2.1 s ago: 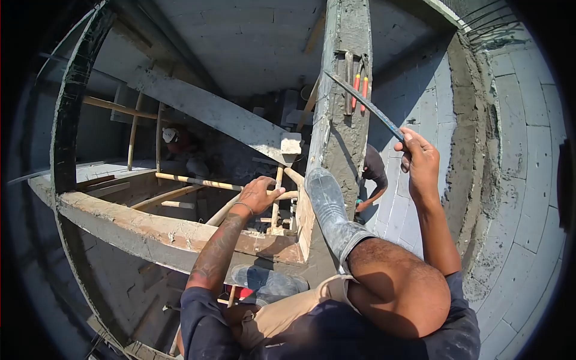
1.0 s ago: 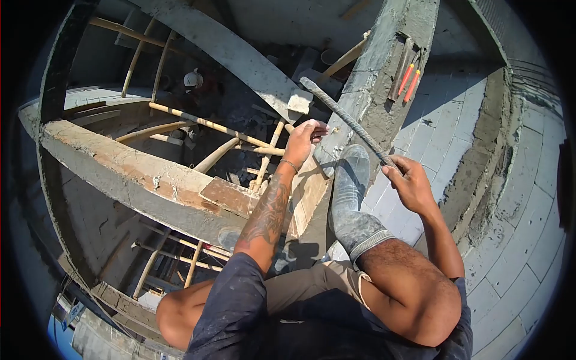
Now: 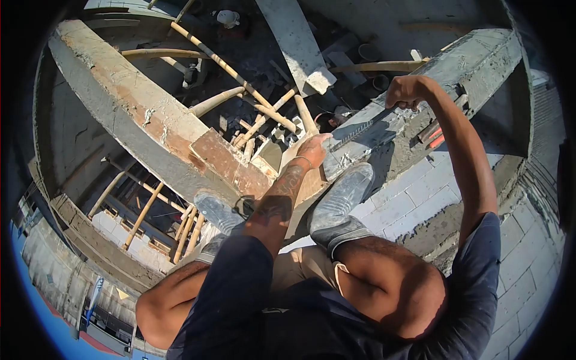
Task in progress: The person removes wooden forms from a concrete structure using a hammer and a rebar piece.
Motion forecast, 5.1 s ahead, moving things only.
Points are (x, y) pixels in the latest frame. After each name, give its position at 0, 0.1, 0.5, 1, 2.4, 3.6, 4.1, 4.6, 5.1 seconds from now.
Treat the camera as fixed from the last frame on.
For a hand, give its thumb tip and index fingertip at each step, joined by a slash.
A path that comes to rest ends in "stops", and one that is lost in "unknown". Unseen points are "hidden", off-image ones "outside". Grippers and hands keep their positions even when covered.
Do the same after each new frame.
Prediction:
steel rebar pry bar: (362, 129) (360, 130) (354, 103) (392, 111) (345, 116) (311, 150) (321, 172) (308, 179) (265, 177)
left hand: (321, 147)/(332, 135) (322, 150)/(332, 139) (361, 112)/(350, 120) (386, 122)/(376, 121) (346, 124)/(340, 135) (281, 145)/(272, 134) (286, 194)/(282, 195) (286, 196)/(285, 204) (282, 189)/(283, 197)
right hand: (391, 106)/(392, 107) (386, 109)/(387, 110) (333, 97)/(359, 98) (385, 99)/(400, 103) (352, 97)/(361, 100) (339, 157)/(340, 147) (350, 159)/(344, 155) (327, 170)/(321, 167) (258, 179)/(263, 166)

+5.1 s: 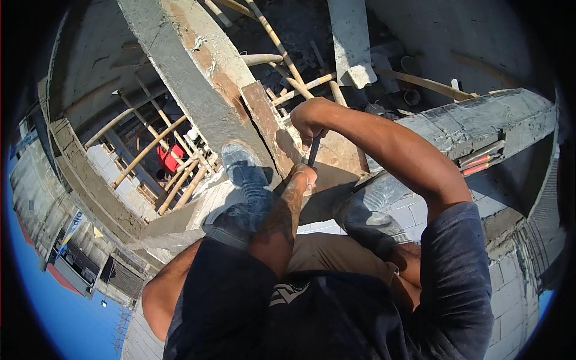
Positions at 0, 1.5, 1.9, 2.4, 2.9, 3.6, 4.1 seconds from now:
steel rebar pry bar: (314, 148) (409, 118) (423, 146) (423, 153) (392, 224) (369, 233) (375, 234)
left hand: (311, 167)/(310, 175) (352, 147)/(349, 130) (291, 183)/(299, 161) (308, 144)/(309, 127) (345, 184)/(346, 169) stops
right hand: (306, 148)/(315, 136) (431, 127)/(436, 120) (442, 173)/(449, 165) (443, 190)/(448, 179) (410, 267)/(415, 250) (376, 274)/(383, 262) (378, 279)/(385, 267)

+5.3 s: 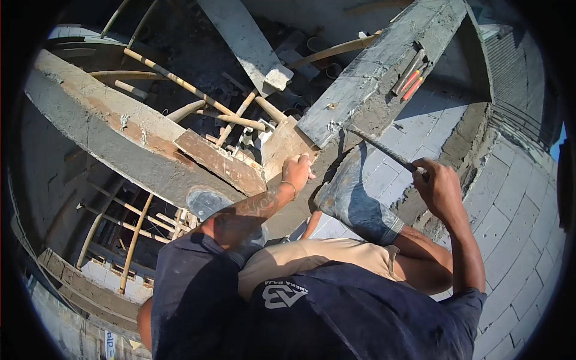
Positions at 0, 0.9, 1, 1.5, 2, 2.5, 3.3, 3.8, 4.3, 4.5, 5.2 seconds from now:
steel rebar pry bar: (392, 155) (392, 146) (389, 145) (349, 104) (324, 88) (331, 91) (345, 20) (340, 76) (378, 1) outside (448, 116)
left hand: (304, 151)/(310, 166) (416, 153)/(403, 153) (413, 150)/(397, 151) (379, 104)/(362, 104) (304, 100)/(298, 109) (318, 101)/(310, 108) (344, 14)/(327, 10) (328, 82)/(315, 91) outside outside (433, 169)/(428, 152)
right hand: (419, 176)/(418, 168) (414, 80)/(422, 85) (405, 75)/(412, 79) (351, 65)/(327, 81) (329, 76)/(325, 85) (436, 80)/(444, 92) (405, 103)/(394, 111) (405, 103)/(393, 112) (406, 103)/(395, 113) (404, 103)/(394, 112) (440, 138)/(434, 136)

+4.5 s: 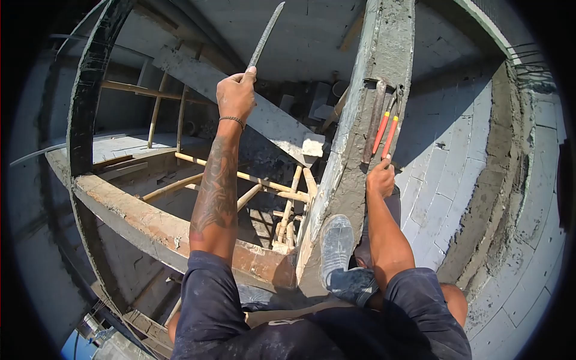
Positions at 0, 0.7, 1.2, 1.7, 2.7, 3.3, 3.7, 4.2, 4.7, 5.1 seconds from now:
steel rebar pry bar: (258, 51) (353, 216) (368, 216) (379, 202) (364, 238) (389, 180) (392, 190) (399, 191) (393, 188) (380, 173)
claw hammer: (374, 120) (374, 120) (374, 120) (374, 120) (382, 110) (465, 242) (448, 240) (471, 270) (440, 255) (461, 255)
left hand: (255, 66)/(254, 82) (355, 274)/(353, 255) (324, 219)/(314, 207) (396, 206)/(393, 195) (379, 229)/(370, 231) (394, 175)/(387, 176) (400, 194)/(398, 187) (409, 199)/(402, 193) (403, 194)/(399, 191) (393, 174)/(386, 173)
right hand: (389, 156)/(388, 166) (350, 246)/(354, 238) (383, 241)/(388, 236) (386, 209)/(398, 220) (375, 102)/(378, 101) (470, 247)/(458, 234) (458, 241)/(443, 239) (486, 276)/(474, 256) (446, 255)/(431, 257) (470, 258)/(450, 257)

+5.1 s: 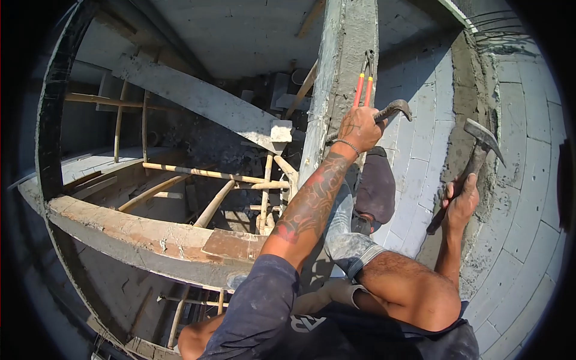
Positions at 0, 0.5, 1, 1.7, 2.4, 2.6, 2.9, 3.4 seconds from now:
steel rebar pry bar: (371, 121) (313, 124) (328, 133) (304, 146) (324, 188) (341, 206) (321, 200) (286, 158)
claw hammer: (466, 175) (459, 166) (427, 168) (400, 161) (358, 145) (365, 133) (375, 48) (360, 17)
tan plywood form panel: (295, 207) (295, 207) (295, 207) (305, 215) (295, 186) (295, 188) (300, 173) (298, 167)
left hand: (383, 120)/(376, 121) (327, 109)/(327, 120) (340, 119)/(337, 125) (313, 140)/(313, 144) (344, 179)/(332, 189) (365, 198)/(346, 208) (340, 186)/(324, 203) (294, 149)/(289, 154)
right hand: (475, 174)/(456, 182) (468, 168)/(448, 173) (436, 164)/(419, 175) (401, 155)/(398, 169) (354, 150)/(365, 145) (359, 137)/(371, 134) (368, 46)/(375, 44) (318, 115)/(300, 85)

